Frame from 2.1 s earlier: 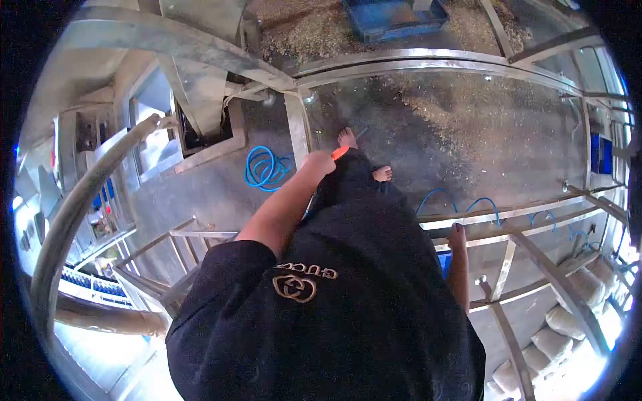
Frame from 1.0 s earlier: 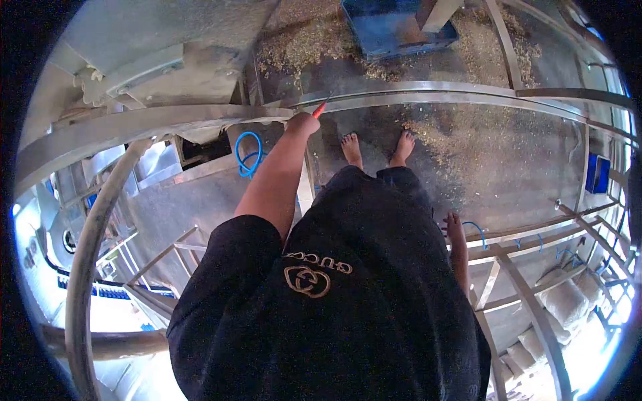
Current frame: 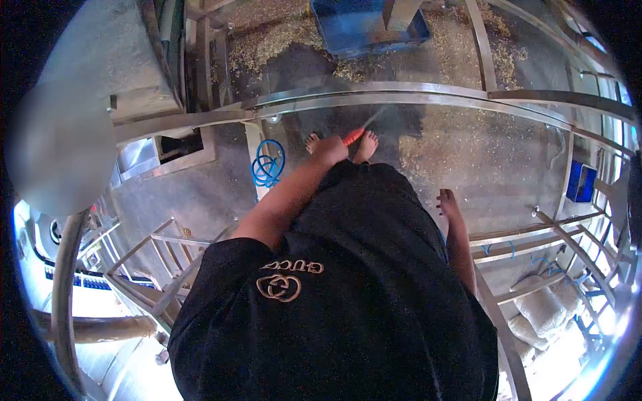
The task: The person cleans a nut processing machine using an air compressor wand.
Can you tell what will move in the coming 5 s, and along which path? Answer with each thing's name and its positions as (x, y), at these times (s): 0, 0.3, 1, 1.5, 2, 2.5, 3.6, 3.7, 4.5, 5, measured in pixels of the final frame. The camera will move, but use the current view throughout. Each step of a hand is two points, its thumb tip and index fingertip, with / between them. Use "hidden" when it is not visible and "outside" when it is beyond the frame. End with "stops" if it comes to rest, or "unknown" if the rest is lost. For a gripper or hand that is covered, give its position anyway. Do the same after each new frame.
orange air blow gun: (353, 136) (332, 120) (316, 119) (257, 174) (205, 181) (199, 150) (279, 138) (285, 128) (266, 66) (245, 97)
blue coiled air hose: (267, 163) (254, 164) (249, 174) (274, 227) (254, 222) (232, 200) (230, 188) (231, 180) (245, 152) (247, 181)
left hand: (339, 148)/(333, 143) (323, 136)/(319, 134) (311, 136)/(307, 134) (267, 184)/(266, 189) (215, 183)/(217, 187) (206, 154)/(208, 159) (276, 152)/(275, 155) (281, 144)/(278, 145) (264, 83)/(263, 86) (248, 112)/(248, 116)
right hand: (440, 188)/(441, 189) (445, 187)/(447, 188) (441, 155)/(443, 157) (437, 156)/(437, 157) (423, 128)/(423, 131) (402, 189)/(408, 192) (421, 214)/(423, 214) (423, 215)/(424, 215) (397, 182)/(399, 185) (408, 199)/(406, 199)

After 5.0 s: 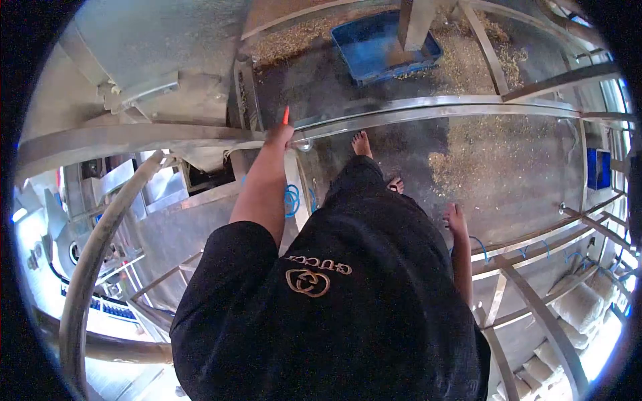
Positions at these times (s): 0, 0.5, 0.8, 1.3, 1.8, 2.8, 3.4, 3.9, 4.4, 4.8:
orange air blow gun: (286, 116) (289, 111) (299, 106) (320, 103) (301, 156) (232, 206) (230, 202) (247, 189) (296, 181) (476, 154)
blue coiled air hose: (291, 199) (298, 209) (301, 203) (264, 175) (263, 221) (287, 229) (280, 222) (273, 230) (267, 217) (387, 218)
left hand: (289, 130)/(289, 135) (292, 127)/(291, 131) (301, 125)/(299, 127) (319, 122)/(317, 125) (302, 166)/(299, 168) (242, 204)/(243, 208) (237, 196)/(238, 200) (256, 198)/(255, 203) (295, 199)/(292, 199) (479, 182)/(475, 156)
right hand: (450, 203)/(447, 205) (451, 235)/(445, 235) (451, 233)/(449, 230) (456, 234)/(448, 230) (462, 227)/(452, 227) (447, 205)/(442, 209) (439, 218)/(434, 219) (413, 216)/(413, 220) (401, 219)/(406, 221) (409, 200)/(460, 166)

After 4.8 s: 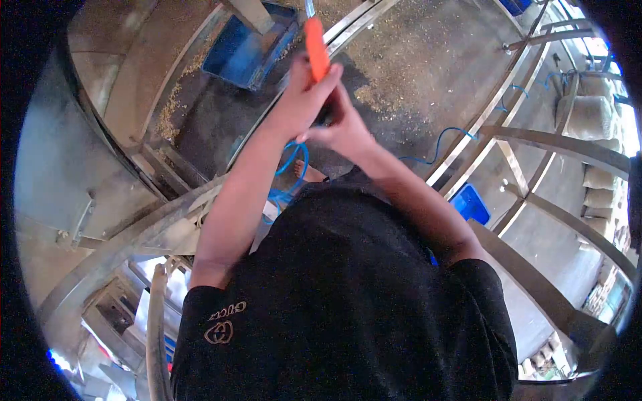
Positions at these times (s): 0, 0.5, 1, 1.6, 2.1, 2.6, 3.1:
orange air blow gun: (317, 50) (477, 104) (494, 173) (488, 161) (472, 164) (446, 153) (449, 129)
blue coiled air hose: (290, 170) (387, 146) (373, 150) (364, 146) (354, 127) (342, 128) (351, 120)
left hand: (334, 65)/(324, 52) (317, 120)/(308, 128) (275, 212)/(279, 225) (286, 200)/(288, 212) (286, 192)/(290, 204) (278, 167)/(280, 181) (287, 188)/(291, 199)
right hand: (299, 140)/(322, 73) (465, 105)/(458, 105) (485, 175)/(485, 182) (479, 164)/(480, 172) (468, 169)/(469, 178) (443, 165)/(446, 175) (449, 141)/(454, 152)

